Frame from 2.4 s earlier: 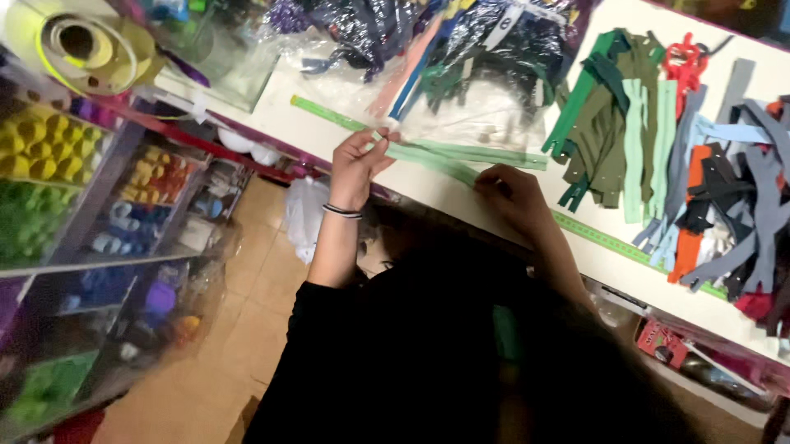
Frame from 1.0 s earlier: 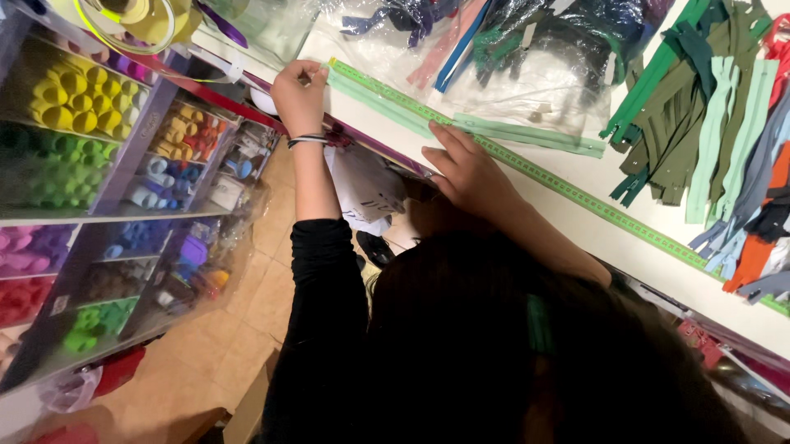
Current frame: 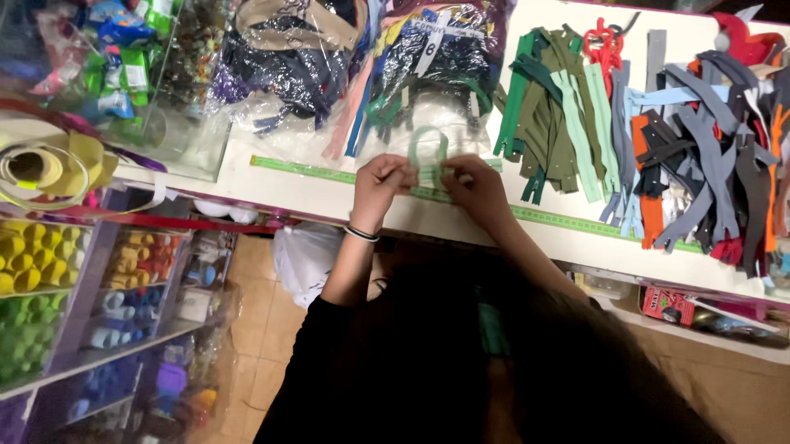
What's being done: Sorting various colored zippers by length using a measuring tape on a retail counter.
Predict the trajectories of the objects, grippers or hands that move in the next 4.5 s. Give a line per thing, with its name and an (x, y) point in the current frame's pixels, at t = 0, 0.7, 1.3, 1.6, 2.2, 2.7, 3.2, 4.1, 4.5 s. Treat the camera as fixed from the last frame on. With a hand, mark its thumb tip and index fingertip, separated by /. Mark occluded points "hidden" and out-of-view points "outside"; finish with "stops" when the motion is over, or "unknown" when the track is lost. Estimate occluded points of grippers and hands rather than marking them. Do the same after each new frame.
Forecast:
mint green zipper: (427, 131) (412, 146) (412, 146) (412, 146) (412, 146) (412, 146) (412, 146) hidden hidden
mint green zipper: hidden (435, 183) (335, 205) (302, 199) (304, 185) (338, 199) (433, 154) hidden hidden
left hand: (403, 174)/(409, 162) (397, 187)/(392, 184) (286, 200)/(294, 200) (256, 187)/(258, 183) (245, 177)/(252, 172) (309, 215)/(299, 199) (407, 194)/(394, 172) (421, 104)/(422, 83) (447, 120)/(442, 81)
right hand: (443, 175)/(444, 161) (473, 185)/(472, 180) (392, 239)/(384, 226) (376, 253)/(355, 233) (366, 244)/(373, 231) (385, 228)/(388, 224) (475, 162)/(480, 158) (430, 165)/(429, 140) (511, 169)/(514, 154)

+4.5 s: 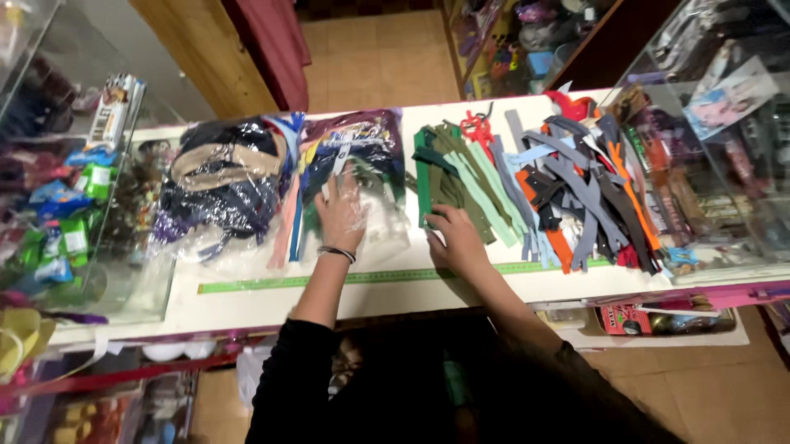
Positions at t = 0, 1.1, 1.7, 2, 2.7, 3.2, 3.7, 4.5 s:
emerald green zipper: (423, 183) (356, 261) (271, 278) (257, 287) (252, 289) (280, 278) (368, 214) (354, 212)
left hand: (367, 207)/(354, 178) (319, 264)/(315, 261) (212, 300)/(212, 296) (186, 293)/(184, 282) (207, 298)/(204, 289) (234, 322)/(242, 310) (337, 251)/(330, 248) (373, 252)/(376, 243)
right hand: (426, 233)/(424, 221) (379, 272)/(375, 254) (325, 311)/(310, 289) (321, 315)/(307, 297) (321, 322)/(305, 296) (330, 302)/(325, 288) (374, 268)/(367, 243) (432, 213)/(426, 204)

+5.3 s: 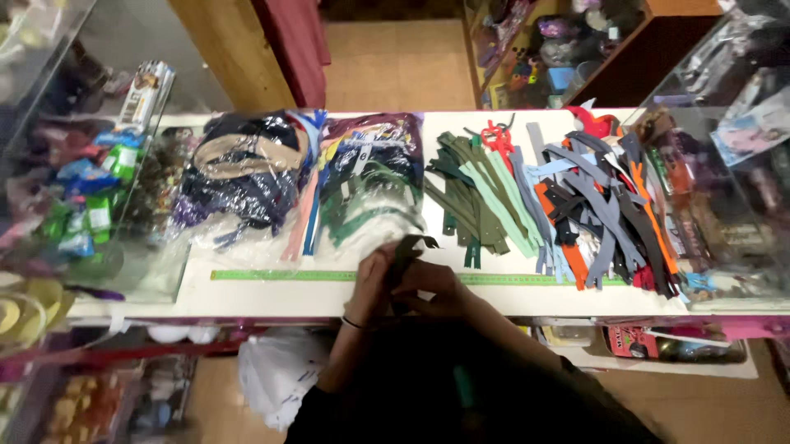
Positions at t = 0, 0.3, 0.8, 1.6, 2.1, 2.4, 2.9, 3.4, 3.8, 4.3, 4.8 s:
olive green zipper: (402, 255) (345, 283) (302, 289) (278, 294) (248, 288) (276, 303) (347, 251) (363, 202) hidden hidden hidden
olive green zipper: hidden hidden hidden hidden hidden hidden hidden hidden (447, 207) (386, 261) (296, 297)
left hand: (378, 250)/(398, 244) (333, 266)/(313, 247) (268, 297)/(256, 294) (240, 312)/(241, 296) (224, 298)/(210, 283) (254, 312)/(237, 294) (312, 283)/(305, 280) (376, 256)/(352, 224) (386, 278)/(391, 271) (376, 269)/(377, 252) (283, 301)/(265, 283)
right hand: (398, 295)/(396, 290) (376, 313)/(376, 306) (355, 288)/(355, 285) (346, 317)/(335, 302) (315, 328)/(303, 302) (325, 320)/(322, 304) (393, 280)/(395, 272) (398, 247)/(385, 236) (464, 235)/(464, 221) (412, 280)/(408, 280) (351, 305)/(339, 288)

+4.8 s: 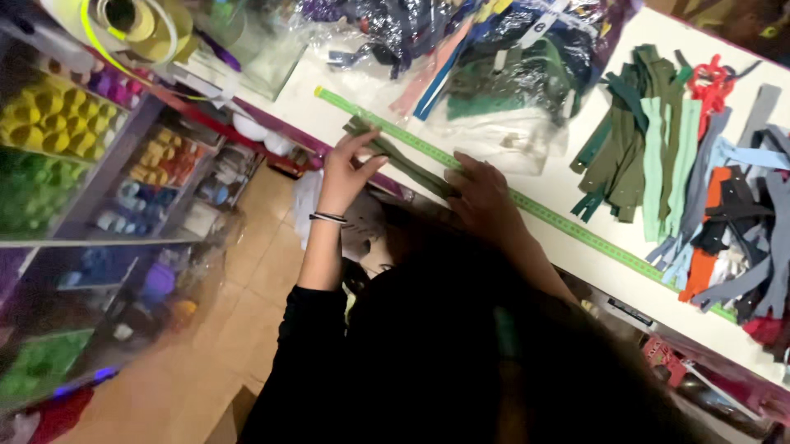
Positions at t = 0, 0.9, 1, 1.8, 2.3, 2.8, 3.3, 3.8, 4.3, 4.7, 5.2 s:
olive green zipper: (401, 160) (353, 128) (353, 123) (493, 103) hidden hidden hidden hidden hidden hidden hidden
olive green zipper: hidden hidden hidden hidden hidden (614, 147) (452, 157) (363, 139) (359, 133) (355, 124) (389, 138)
left hand: (385, 157)/(377, 129) (329, 122)/(305, 104) (326, 118)/(304, 99) (451, 149)/(451, 146) (492, 169)/(505, 159) (533, 195)/(546, 191) (444, 134)/(457, 132) (347, 132)/(328, 118) (342, 133)/(323, 110) (335, 123)/(320, 108) (363, 161)/(352, 138)
right hand: (450, 197)/(448, 173) (399, 210)/(402, 168) (394, 205)/(399, 165) (488, 168)/(499, 150) (577, 167)/(584, 157) (604, 163)/(615, 146) (483, 183)/(476, 178) (436, 193)/(436, 183) (415, 201)/(405, 172) (401, 193)/(406, 157) (415, 193)/(426, 171)

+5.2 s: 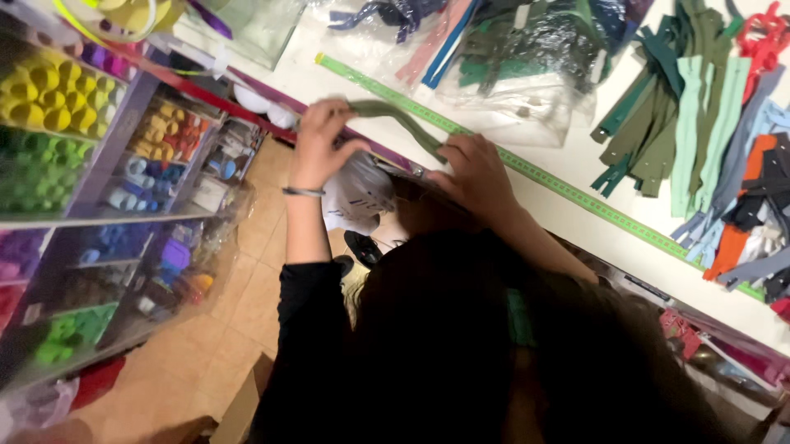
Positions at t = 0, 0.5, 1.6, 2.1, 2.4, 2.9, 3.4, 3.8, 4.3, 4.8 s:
olive green zipper: (397, 115) (519, 79) hidden hidden hidden hidden hidden hidden hidden hidden
mint green zipper: (686, 136) (686, 136) (684, 130) (490, 146) (430, 127) (387, 113) (371, 106) (367, 101) (371, 100) (446, 118)
left hand: (371, 140)/(358, 115) (479, 127)/(485, 123) (581, 178)/(599, 168) (488, 129)/(498, 109) (382, 111)/(374, 98) (347, 90)/(338, 84) (341, 90)/(335, 83) (337, 96)/(326, 74) (346, 98)/(326, 70) (409, 140)/(406, 130)
right hand: (426, 173)/(438, 150) (524, 148)/(529, 146) (683, 164)/(683, 160) (534, 171)/(538, 158) (485, 163)/(488, 150) (443, 174)/(438, 156) (425, 177)/(418, 145) (430, 180)/(418, 143) (431, 176)/(421, 144) (482, 165)/(483, 166)

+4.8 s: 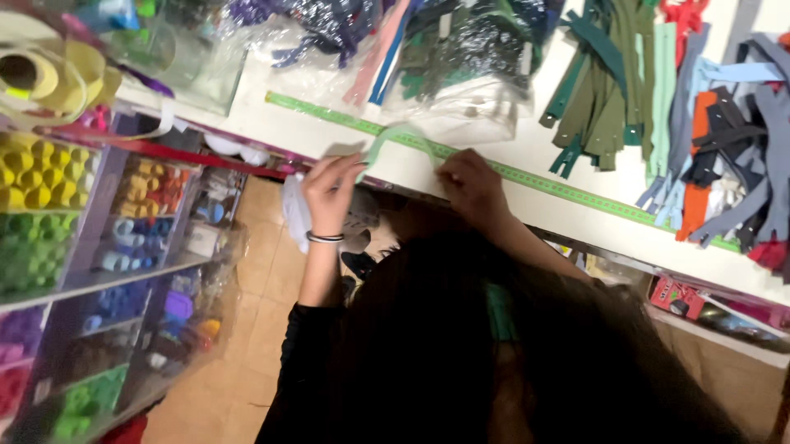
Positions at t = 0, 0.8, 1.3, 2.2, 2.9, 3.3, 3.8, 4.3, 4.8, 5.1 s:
mint green zipper: (402, 133) (439, 62) (439, 62) (439, 62) (439, 62) (439, 62) (439, 62) (439, 62) hidden hidden
mint green zipper: (663, 99) (663, 83) (639, 102) (376, 141) (326, 136) (317, 126) (332, 126) (445, 72) hidden hidden
left hand: (363, 164)/(358, 155) (490, 161)/(500, 156) (545, 187)/(561, 165) (327, 142)/(337, 127) (283, 147)/(281, 133) (278, 130)/(271, 113) (292, 135)/(287, 122) (400, 139)/(404, 134) (477, 155)/(492, 132) (482, 156)/(493, 152)
right hand: (438, 174)/(439, 175) (637, 133)/(651, 117) (626, 127)/(638, 128) (422, 203)/(417, 173) (398, 221)/(383, 171) (381, 214)/(372, 167) (383, 191)/(378, 157) (460, 154)/(466, 125) (543, 133)/(547, 124) (630, 138)/(657, 121)

